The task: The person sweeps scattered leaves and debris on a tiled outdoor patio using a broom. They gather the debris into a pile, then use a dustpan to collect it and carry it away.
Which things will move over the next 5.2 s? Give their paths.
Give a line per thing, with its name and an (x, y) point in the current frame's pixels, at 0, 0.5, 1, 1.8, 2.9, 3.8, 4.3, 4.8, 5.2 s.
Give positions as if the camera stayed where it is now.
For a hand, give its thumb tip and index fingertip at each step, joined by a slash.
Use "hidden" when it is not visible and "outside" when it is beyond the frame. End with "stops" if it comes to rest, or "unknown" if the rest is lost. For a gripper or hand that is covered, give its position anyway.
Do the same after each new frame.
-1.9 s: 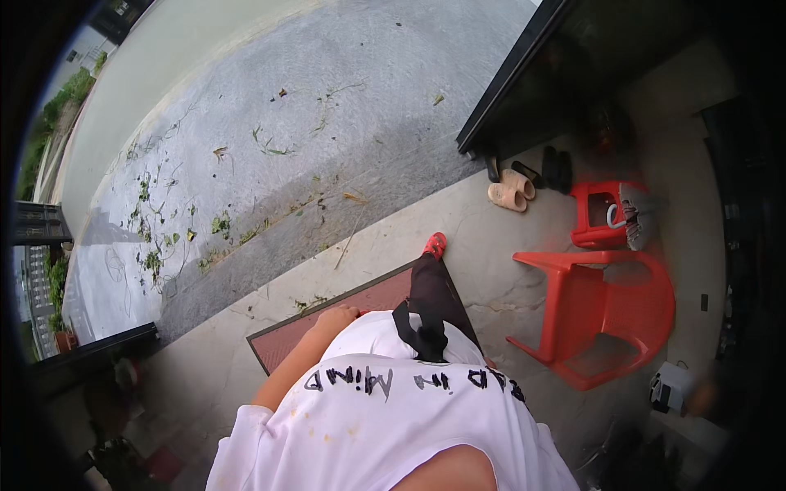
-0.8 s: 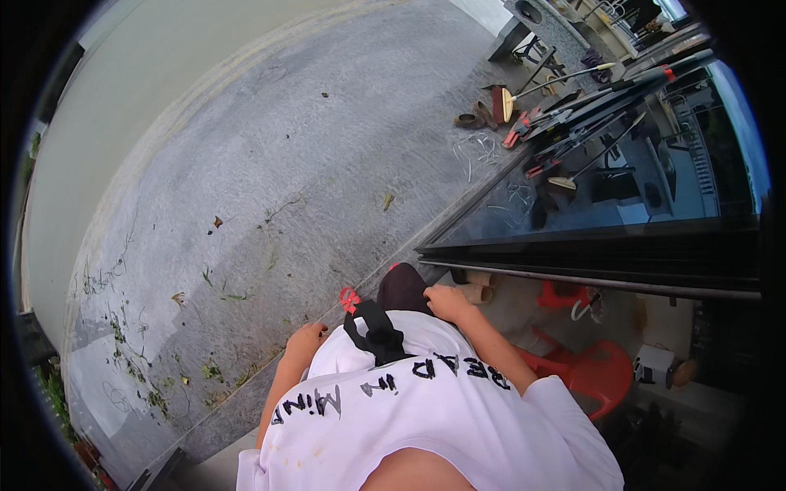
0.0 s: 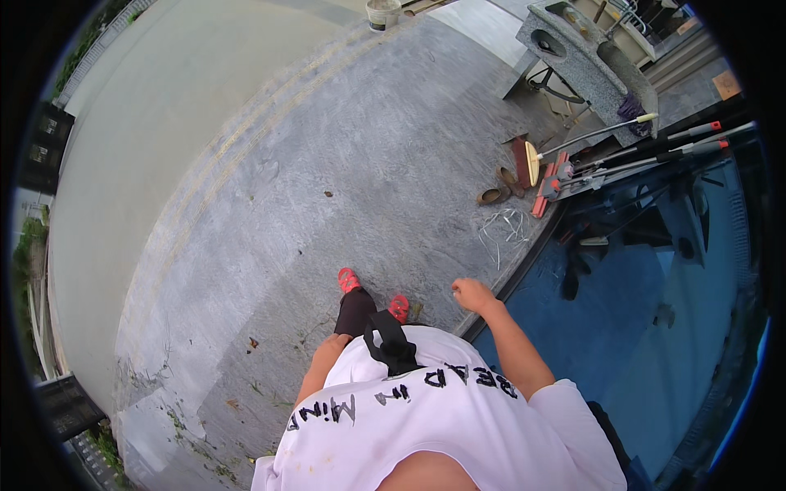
yellow broom with metal handle: (582, 137) (582, 137) (582, 137) (591, 144) (522, 84) (462, 28) (398, 26) (417, 10) (355, 56)
left hand: (351, 348)/(350, 340) (348, 171)/(349, 168) (408, 115)/(408, 114) (473, 84)/(468, 85) (442, 59)/(439, 62) (401, 76)/(399, 80) (414, 49)/(413, 53) (428, 89)/(428, 93) (387, 80)/(389, 85)
right hand: (458, 294)/(456, 289) (477, 267)/(476, 265) (505, 214)/(502, 216) (609, 144)/(610, 144) (555, 96)/(556, 97) (468, 29)/(472, 29) (437, 7)/(434, 14) (420, 10)/(423, 9) (378, 32)/(379, 36)

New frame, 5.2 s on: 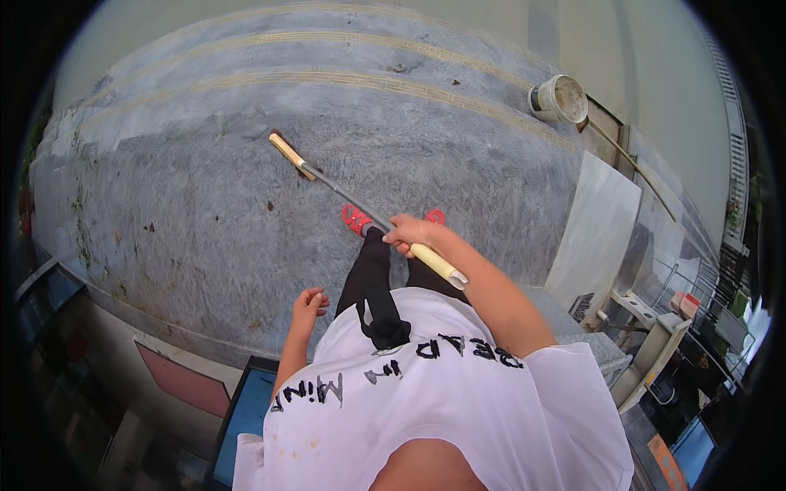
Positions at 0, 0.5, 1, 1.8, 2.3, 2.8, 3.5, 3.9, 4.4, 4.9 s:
yellow broom with metal handle: (356, 204) (383, 105) (474, 44) outside (250, 73) (150, 156) (192, 205) (114, 210) (148, 277) (168, 303)
left hand: (319, 296)/(322, 292) (292, 309)/(295, 307) (311, 219)/(313, 216) (345, 185)/(346, 186) (284, 224)/(289, 221) (291, 278)/(294, 274) (246, 207)/(256, 203) (250, 210)/(257, 205) (254, 308)/(259, 305) (229, 298)/(235, 293)
right hand: (387, 244)/(390, 239) (434, 165)/(439, 163) (466, 58)/(468, 58) outside (273, 64)/(273, 63) (180, 141)/(182, 138) (185, 168)/(182, 162) (104, 182)/(102, 180) (136, 248)/(138, 244) (153, 285)/(161, 285)

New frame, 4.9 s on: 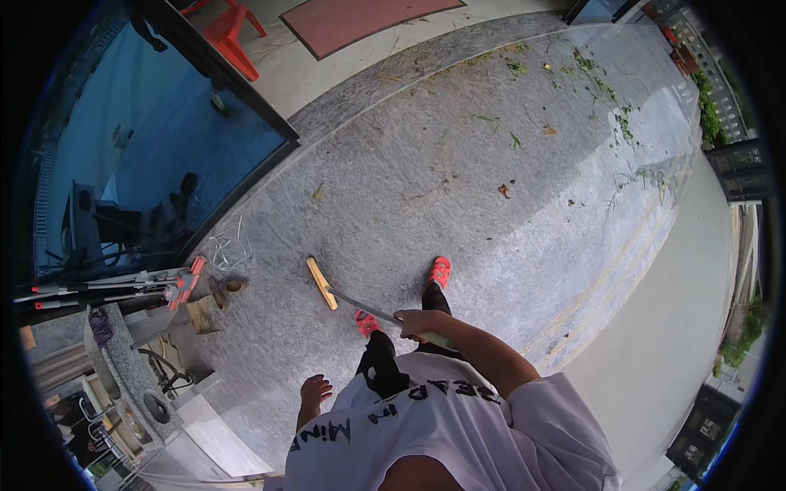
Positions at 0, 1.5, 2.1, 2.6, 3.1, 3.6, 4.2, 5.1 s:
yellow broom with metal handle: (378, 314) (339, 190) (401, 145) (367, 108) (494, 80) (371, 68) (432, 34) (476, 24)
left hand: (322, 380)/(322, 376) (256, 290)/(262, 292) (248, 239)/(253, 242) (287, 210)/(289, 217) (312, 120)/(315, 126) (282, 126)/(284, 134) (258, 145)/(261, 152) (314, 99)/(314, 107)
right hand: (406, 336)/(399, 329) (373, 208)/(374, 197) (419, 182)/(427, 163) (390, 117)/(386, 117) (493, 105)/(499, 104) (396, 81)/(395, 83) (429, 53)/(436, 48) (484, 33)/(486, 34)

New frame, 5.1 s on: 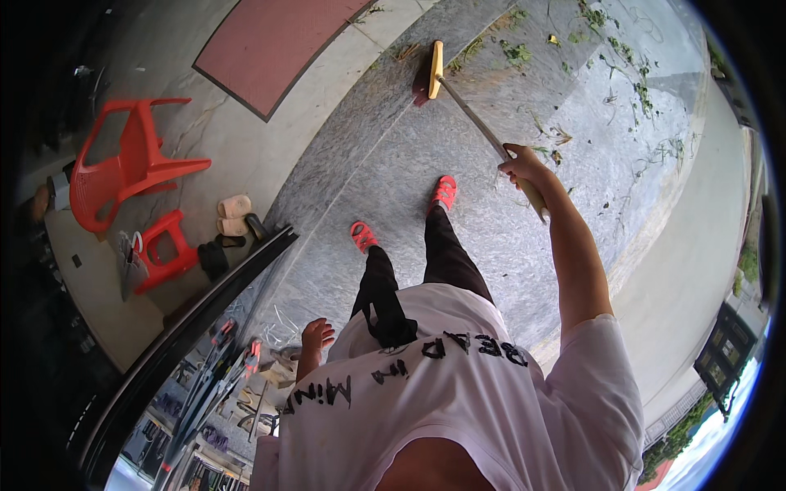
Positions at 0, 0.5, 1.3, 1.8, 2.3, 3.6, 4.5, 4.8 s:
yellow broom with metal handle: (486, 133) (533, 131) (528, 115) (494, 183) (583, 128) (558, 163) (379, 83) (481, 46)
left hand: (323, 321)/(325, 318) (356, 264)/(358, 260) (358, 269)/(359, 267) (358, 281)/(358, 279) (358, 271)/(360, 268) (354, 270)/(355, 269) (272, 231)/(277, 233) (245, 183)/(252, 184)
right hand: (502, 170)/(501, 147) (542, 184)/(548, 159) (534, 147)/(537, 135) (528, 229)/(519, 206) (585, 162)/(586, 145) (573, 219)/(574, 195) (414, 98)/(417, 90) (490, 74)/(492, 72)

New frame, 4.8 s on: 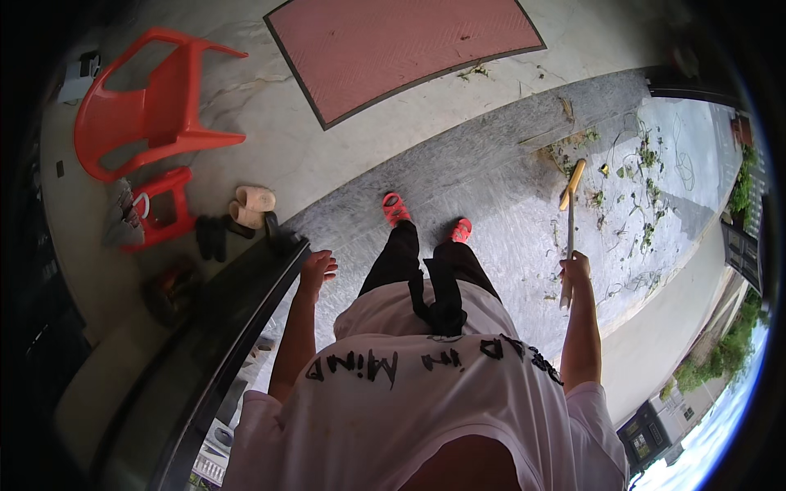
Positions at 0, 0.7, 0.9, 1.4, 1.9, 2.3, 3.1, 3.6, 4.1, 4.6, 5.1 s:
yellow broom with metal handle: (571, 233) (387, 197) (334, 196) (482, 152) (297, 126) (296, 156) (301, 200) (257, 149) (326, 166) (370, 179) (388, 173)
left hand: (327, 256)/(330, 254) (373, 297)/(375, 299) (353, 291)/(356, 289) (284, 250)/(289, 248) (279, 264)/(283, 264) (284, 279)/(290, 276) (297, 299)/(302, 297) (277, 277)/(283, 272) (304, 294)/(311, 294) (284, 246)/(289, 244) (357, 249)/(360, 249)
right hand: (563, 262)/(566, 259) (433, 219)/(417, 201) (367, 211)/(359, 199) (496, 178)/(500, 183) (327, 149)/(330, 137) (317, 157)/(320, 157) (337, 204)/(335, 191) (275, 158)/(279, 145) (361, 182)/(364, 170) (412, 222)/(409, 200) (411, 192)/(401, 181)

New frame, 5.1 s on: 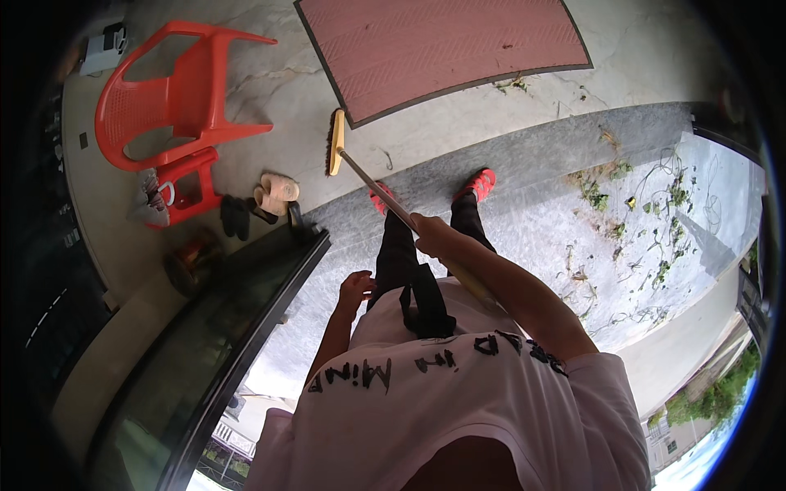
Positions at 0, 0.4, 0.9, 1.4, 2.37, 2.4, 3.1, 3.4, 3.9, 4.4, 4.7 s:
yellow broom with metal handle: (404, 217) (417, 225) (410, 259) (515, 266) (568, 180) (574, 185) (491, 44) (537, 83) (528, 121) (491, 157) (569, 240)
left hand: (367, 276)/(370, 274) (344, 266)/(348, 263) (295, 268)/(298, 266) (334, 245)/(337, 242) (388, 191)/(389, 190) (386, 188)/(388, 187) (300, 102)/(305, 105) (309, 97)/(314, 100) (311, 99)/(317, 101) (319, 117)/(324, 118) (330, 152)/(333, 152)
right hand: (422, 240)/(416, 226) (427, 254)/(428, 241) (419, 304)/(425, 281) (514, 309)/(520, 287) (561, 206)/(566, 190) (568, 213)/(573, 198) (488, 72)/(499, 61) (535, 99)/(541, 99) (520, 167)/(537, 149) (493, 202)/(501, 180) (552, 267)/(558, 264)

